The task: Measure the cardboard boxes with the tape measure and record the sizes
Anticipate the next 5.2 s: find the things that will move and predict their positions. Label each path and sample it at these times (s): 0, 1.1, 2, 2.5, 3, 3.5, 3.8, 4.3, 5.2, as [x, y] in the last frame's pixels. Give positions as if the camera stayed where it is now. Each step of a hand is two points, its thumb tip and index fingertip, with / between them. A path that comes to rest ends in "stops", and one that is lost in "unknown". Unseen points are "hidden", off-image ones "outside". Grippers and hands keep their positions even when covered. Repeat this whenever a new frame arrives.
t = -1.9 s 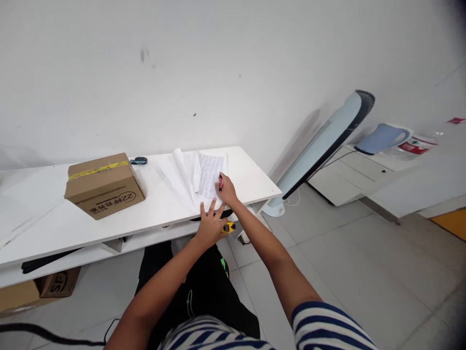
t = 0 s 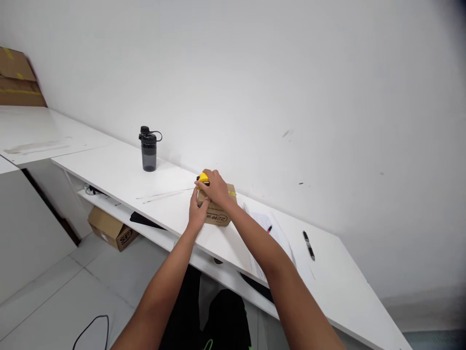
yellow tape measure: [204, 179] [221, 182] [250, 188] [212, 182] [249, 189] [259, 193] [222, 179] [218, 184] [238, 208]
left hand: [207, 197]/[197, 186] [209, 185]/[206, 185] [208, 189]/[206, 183] [205, 192]/[202, 182] [211, 185]/[207, 176] [213, 190]/[211, 184] [211, 191]/[203, 176] [211, 192]/[209, 181] [213, 192]/[212, 181]
right hand: [198, 181]/[202, 175] [214, 183]/[220, 177] [243, 189]/[247, 184] [208, 188]/[208, 172] [254, 182]/[248, 178] [254, 187]/[260, 181] [217, 180]/[223, 172] [214, 186]/[220, 178] [233, 209]/[239, 198]

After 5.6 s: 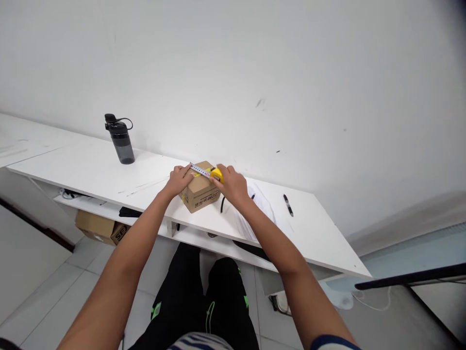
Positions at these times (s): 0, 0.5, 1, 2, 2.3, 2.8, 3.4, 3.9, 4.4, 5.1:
small cardboard box with yellow tape: [199, 189] [187, 194] [193, 196] [192, 189] stops
yellow tape measure: [217, 174] [186, 164] [177, 170] [217, 168] [218, 168] [225, 169] [217, 185] [216, 188] [216, 193] [217, 176]
left hand: [193, 173]/[190, 164] [165, 195]/[160, 184] [179, 182]/[167, 167] [176, 183]/[174, 171] stops
right hand: [213, 177]/[217, 166] [182, 165]/[186, 151] [175, 174]/[170, 163] [217, 175]/[212, 164] [217, 174]/[211, 163] [224, 174]/[220, 163] [213, 191]/[214, 183] [214, 194]/[213, 186] [215, 199]/[214, 192] [217, 183]/[215, 172]

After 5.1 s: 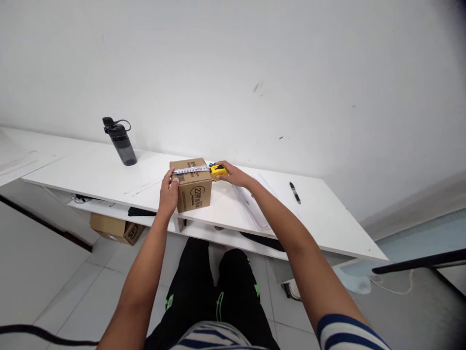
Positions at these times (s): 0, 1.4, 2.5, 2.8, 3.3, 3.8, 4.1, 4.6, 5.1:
yellow tape measure: [218, 170] [180, 165] [185, 158] stops
red pen: [255, 190] [255, 190] [255, 190] [259, 188] [271, 205] [286, 219] [288, 221] [288, 221] [304, 217]
written sheet of paper: [256, 203] [256, 203] [256, 203] [262, 197] [258, 192] [269, 196] [266, 195] [264, 195] [259, 192]
left hand: [176, 178]/[174, 168] [177, 179]/[169, 166] [184, 177]/[172, 163] [276, 234]/[279, 214] [260, 216]/[256, 216] [276, 220]/[271, 220] [280, 223]/[270, 215] [279, 236]/[269, 214] [276, 222]/[269, 209]
right hand: [218, 177]/[215, 166] [181, 171]/[176, 158] [225, 174]/[219, 160] [269, 187]/[260, 181] [270, 206]/[266, 200] [285, 225]/[281, 214] [285, 226]/[285, 215] [286, 225]/[285, 215] [295, 203]/[286, 207]

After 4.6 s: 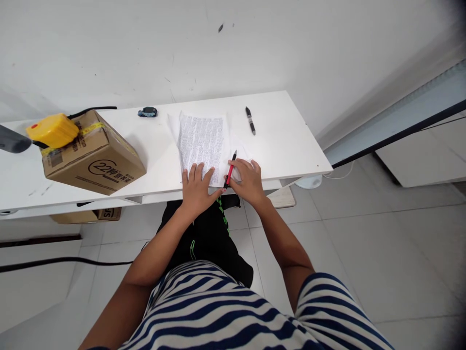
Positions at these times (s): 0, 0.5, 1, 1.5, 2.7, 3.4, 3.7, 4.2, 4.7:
red pen: [230, 170] [240, 166] [238, 162] [235, 163] [235, 162] [235, 162] [237, 162] [238, 162] [220, 167]
left hand: [222, 190]/[212, 169] [218, 176]/[211, 162] [222, 176]/[213, 164] [221, 177]/[213, 164] [222, 177]/[212, 164] [222, 177]/[212, 164] [222, 177]/[212, 164] [224, 177]/[212, 164] [219, 178]/[210, 164]
right hand: [227, 176]/[228, 164] [227, 152]/[223, 157] [212, 163]/[226, 174] [213, 166]/[223, 176] [214, 166]/[230, 173] [217, 166]/[231, 173] [217, 166]/[232, 172] [218, 167]/[231, 174] [209, 163]/[210, 153]

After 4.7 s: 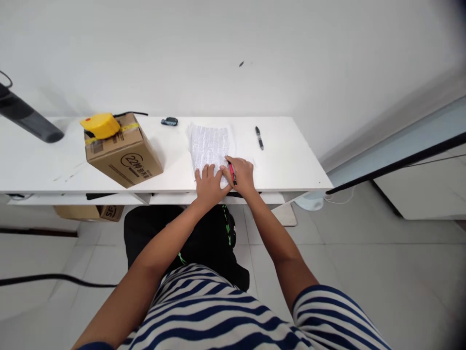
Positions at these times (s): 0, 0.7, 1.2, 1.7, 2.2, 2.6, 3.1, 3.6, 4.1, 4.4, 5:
small cardboard box with yellow tape: [123, 153] [123, 153] [123, 153] [123, 153] [123, 153] [123, 153] [123, 153] [123, 153] [123, 153] [123, 153] [131, 160]
red pen: [232, 173] [223, 171] [221, 168] [220, 168] [224, 171] [225, 172] [220, 191] [211, 219] [213, 185] [212, 185] [213, 164]
written sheet of paper: [212, 152] [191, 160] [191, 160] [192, 160] [193, 162] [194, 162] [192, 173] [192, 185] [187, 198] [183, 194] [210, 180]
left hand: [230, 182]/[223, 169] [187, 192]/[189, 181] [182, 193]/[185, 182] [183, 195]/[185, 183] [182, 195]/[188, 185] [182, 195]/[183, 182] [180, 205]/[185, 195] [206, 202]/[209, 172] [196, 194]/[196, 178] [178, 192]/[178, 177] [104, 148]/[65, 128]
right hand: [224, 167]/[225, 159] [218, 168]/[222, 157] [215, 165]/[219, 153] [215, 166]/[219, 154] [219, 169]/[224, 157] [219, 170]/[226, 158] [215, 185]/[221, 173] [209, 210]/[213, 197] [210, 177]/[213, 165] [211, 179]/[214, 168] [222, 157]/[215, 147]

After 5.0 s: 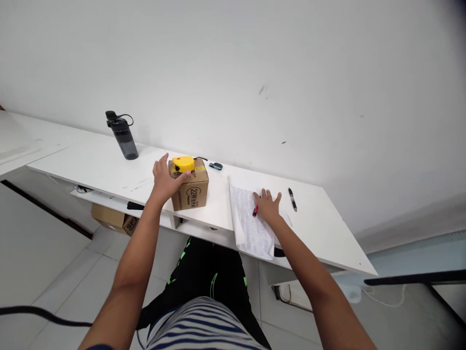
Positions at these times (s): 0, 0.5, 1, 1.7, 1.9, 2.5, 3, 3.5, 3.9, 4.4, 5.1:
yellow tape measure: [183, 164] [179, 167] [178, 166] [172, 169] [175, 168] [161, 168] [160, 166] [174, 162] [174, 163] [185, 166] [210, 164]
red pen: [256, 209] [251, 209] [245, 209] stops
written sheet of paper: [252, 223] [239, 223] stops
left hand: [187, 176]/[168, 157] [189, 180]/[162, 160] [183, 185]/[159, 167] [179, 183]/[162, 170] [179, 182]/[163, 169] [179, 180]/[170, 173] [182, 180]/[172, 173] [182, 180]/[168, 168] stops
right hand: [262, 205]/[256, 194] [171, 173]/[181, 156] [169, 168]/[172, 162] [169, 180]/[167, 166] [175, 179]/[168, 164] [168, 180]/[146, 152] [164, 175]/[162, 162] [169, 169]/[175, 160] [172, 168]/[180, 162] [184, 175]/[190, 168] [209, 174]/[212, 166]

